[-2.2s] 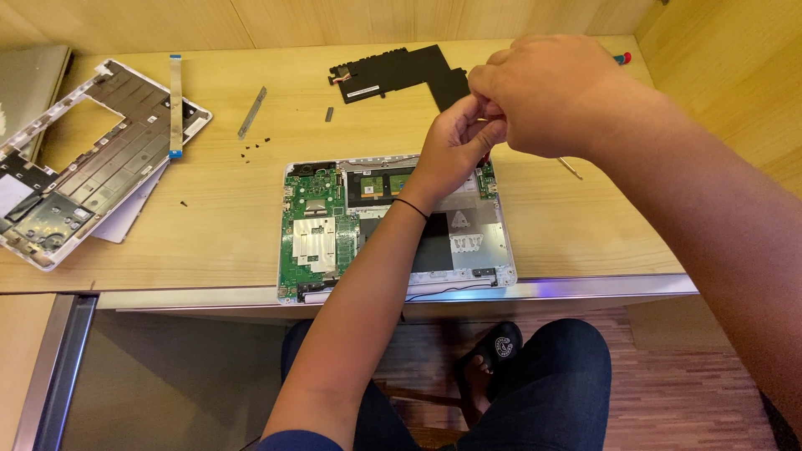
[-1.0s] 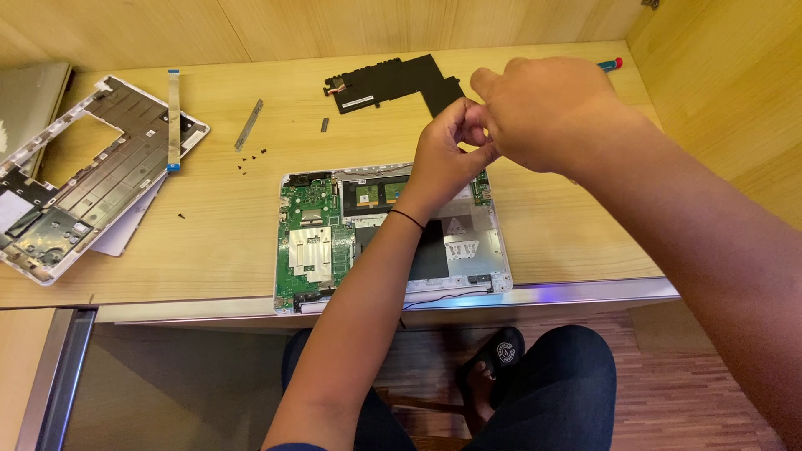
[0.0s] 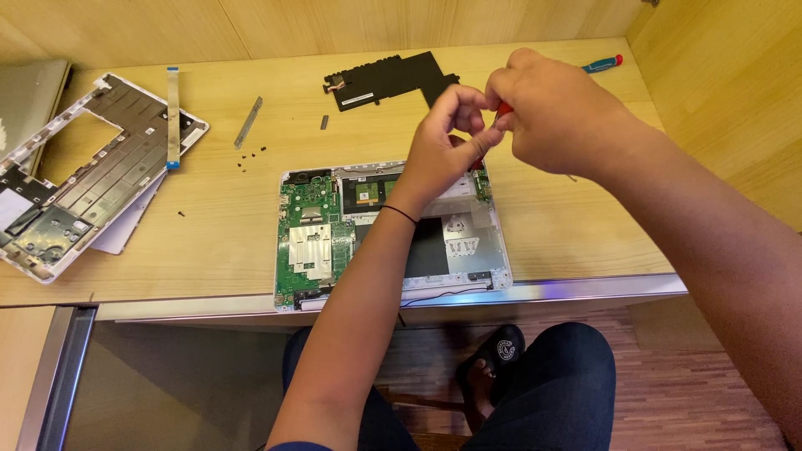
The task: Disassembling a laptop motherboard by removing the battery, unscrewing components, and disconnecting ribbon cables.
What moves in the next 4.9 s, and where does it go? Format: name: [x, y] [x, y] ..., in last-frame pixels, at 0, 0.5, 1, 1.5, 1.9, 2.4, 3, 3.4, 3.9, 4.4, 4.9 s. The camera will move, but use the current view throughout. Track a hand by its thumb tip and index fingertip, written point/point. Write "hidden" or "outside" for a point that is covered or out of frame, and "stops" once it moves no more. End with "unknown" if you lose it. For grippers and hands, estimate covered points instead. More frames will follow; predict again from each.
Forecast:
red-handled screwdriver: [501, 114] [554, 99] [571, 131] [559, 163] [563, 165] [586, 144] [566, 152] [567, 158] [575, 154] [581, 147] [564, 152]
left hand: [500, 132]/[488, 110] [490, 148]/[496, 141] [490, 140]/[493, 131] [499, 150]/[500, 141] [503, 148]/[503, 134] [416, 111]/[420, 96] [223, 177]/[225, 170] [496, 152]/[484, 125] [535, 136]/[539, 130] [533, 118]/[531, 116] [470, 189]/[466, 165]
right hand: [516, 118]/[506, 115] [577, 86]/[568, 84] [605, 114]/[597, 124] [592, 157]/[584, 164] [597, 161]/[586, 165] [618, 147]/[607, 153] [596, 151]/[592, 159] [601, 160]/[590, 158] [605, 156]/[592, 156] [612, 152]/[596, 150] [597, 153]/[587, 153]

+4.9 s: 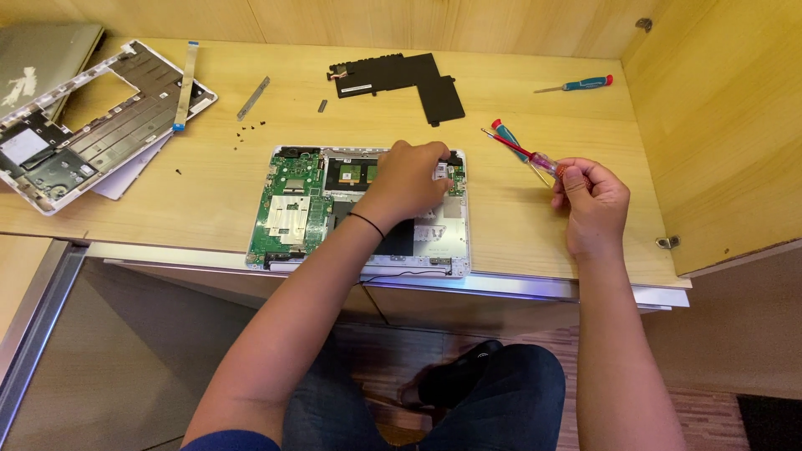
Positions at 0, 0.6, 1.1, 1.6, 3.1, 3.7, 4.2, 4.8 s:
red-handled screwdriver: [539, 160] [541, 159] [540, 158] [544, 158] [614, 185] [599, 201] [585, 200] [578, 200]
small green circuit board: [456, 182] [455, 179] [457, 181] [455, 178] [336, 126] stops
left hand: [447, 185]/[447, 162] [454, 184]/[454, 163] [452, 194]/[455, 172] [433, 184]/[439, 202] [273, 170]/[280, 157] [292, 150]/[302, 141] [299, 173]/[311, 168] [297, 169]/[306, 172]
right hand: [569, 164]/[561, 163] [570, 164]/[561, 162] [571, 162]/[563, 161] [572, 162]/[563, 164] [667, 164]/[625, 172] [622, 158]/[609, 150] [598, 161]/[603, 151] [594, 155]/[599, 148]

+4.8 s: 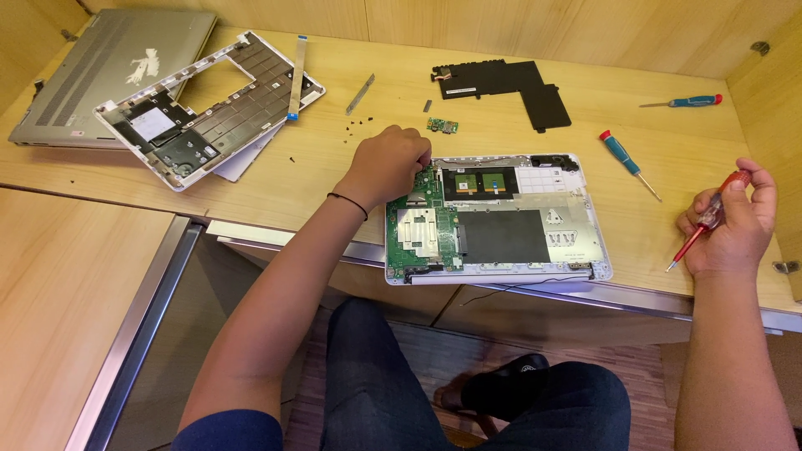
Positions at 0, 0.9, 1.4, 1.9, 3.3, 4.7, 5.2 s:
red-handled screwdriver: [709, 217] [710, 218] [712, 220] [717, 215] [488, 234] [464, 223] [461, 223]
left hand: [411, 164]/[420, 168] [402, 162]/[420, 161] [393, 170]/[412, 163] [400, 158]/[409, 154] [421, 216]/[425, 178] [443, 257]/[450, 222] [444, 254]/[451, 218]
right hand: [736, 173]/[741, 166] [734, 175]/[743, 168] [738, 177]/[746, 169] [755, 175]/[755, 173] [472, 234]/[509, 192] [509, 222]/[475, 222] [478, 206]/[481, 198]

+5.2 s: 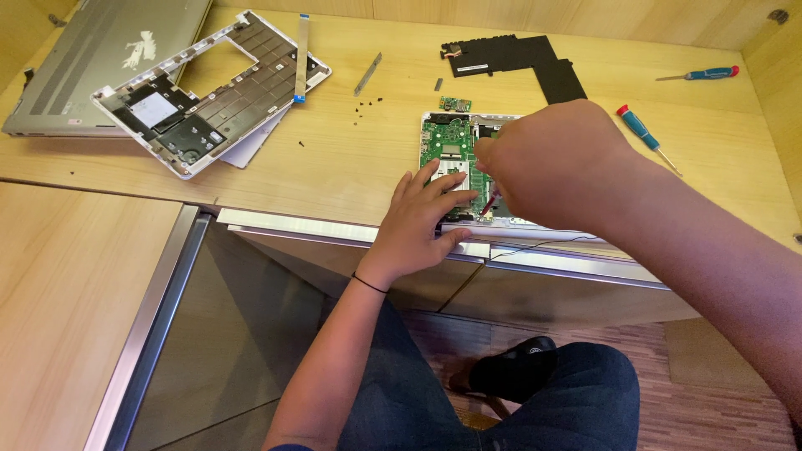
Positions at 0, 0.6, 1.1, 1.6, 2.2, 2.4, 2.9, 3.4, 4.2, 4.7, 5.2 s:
red-handled screwdriver: [493, 197] [502, 187] [509, 188] [504, 197] [513, 189] [498, 176] [494, 197] [485, 201] [501, 176] [488, 182] [489, 183]
left hand: [470, 232]/[476, 196] [465, 221]/[461, 211] [457, 212]/[466, 217] [465, 217]/[466, 220] [457, 228]/[460, 229] [444, 254]/[452, 248] [469, 224]/[471, 214] [485, 177]/[481, 181] [523, 199]/[496, 185] [513, 192]/[497, 177] [517, 192]/[512, 170]
right hand: [510, 177]/[512, 170] [537, 178]/[509, 172] [554, 184]/[524, 172] [553, 191]/[521, 184] [543, 181]/[531, 184] [479, 163]/[507, 166] [506, 180]/[514, 182] [494, 172]/[484, 147] [504, 155]/[531, 150] [495, 163]/[521, 152] [484, 162]/[516, 154]

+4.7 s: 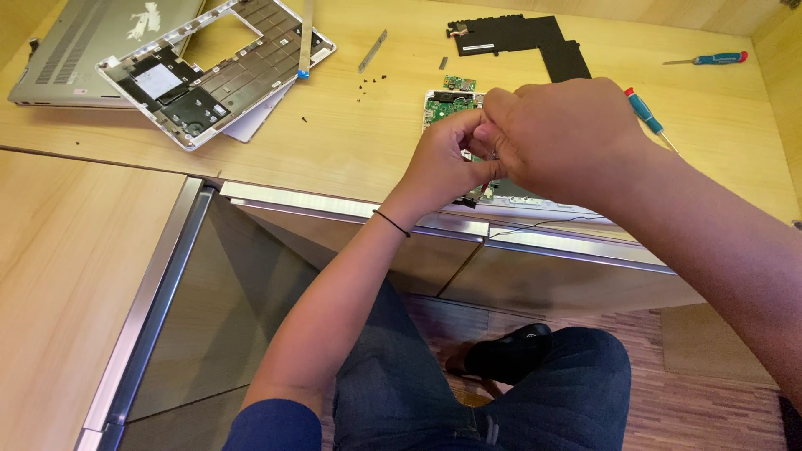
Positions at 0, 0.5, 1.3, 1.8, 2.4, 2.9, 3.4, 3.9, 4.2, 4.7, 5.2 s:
red-handled screwdriver: [489, 157] [490, 157] [514, 139] [535, 110] [508, 121] [507, 122] [517, 105] [513, 121] [516, 111] [517, 114] [504, 122]
left hand: [514, 167]/[498, 152] [517, 168]/[514, 144] [486, 182]/[496, 171] [426, 141]/[420, 141] [402, 131]/[406, 127] [508, 112]/[522, 100] [533, 122]/[511, 112] [510, 120]/[520, 116] [503, 119]/[534, 91] [527, 117]/[538, 113] [506, 104]/[520, 118]
right hand: [497, 136]/[523, 127] [485, 134]/[518, 128] [524, 126]/[523, 121] [549, 91]/[547, 92] [500, 87]/[536, 98] [546, 96]/[523, 92] [519, 68]/[548, 76] [543, 109]/[518, 101] [533, 72]/[557, 71] [549, 110]/[530, 98] [523, 81]/[537, 78]

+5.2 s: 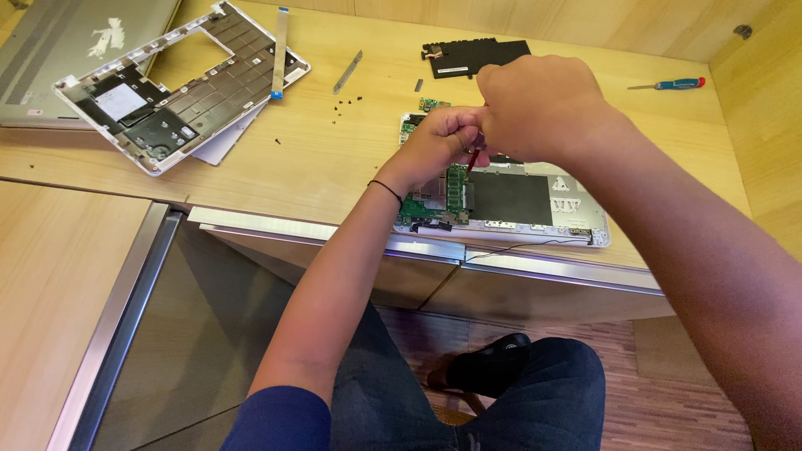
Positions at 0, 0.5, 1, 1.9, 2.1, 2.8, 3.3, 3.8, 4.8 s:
red-handled screwdriver: [477, 147] [479, 140] [483, 142] [485, 124] [488, 119] [487, 125] [491, 126] [464, 100] [426, 164]
left hand: [479, 129]/[493, 142] [481, 138]/[484, 135] [498, 142]/[491, 124] [502, 146]/[488, 126] [495, 139]/[483, 131] [494, 136]/[495, 130] [463, 114]/[466, 109] [411, 148]/[412, 142] [365, 163]/[367, 163]
right hand: [494, 108]/[507, 105] [497, 125]/[489, 124] [498, 137]/[493, 118] [505, 93]/[519, 108] [498, 115]/[485, 115] [505, 109]/[493, 123] [498, 89]/[510, 101] [484, 58]/[483, 81] [417, 126]/[435, 148]

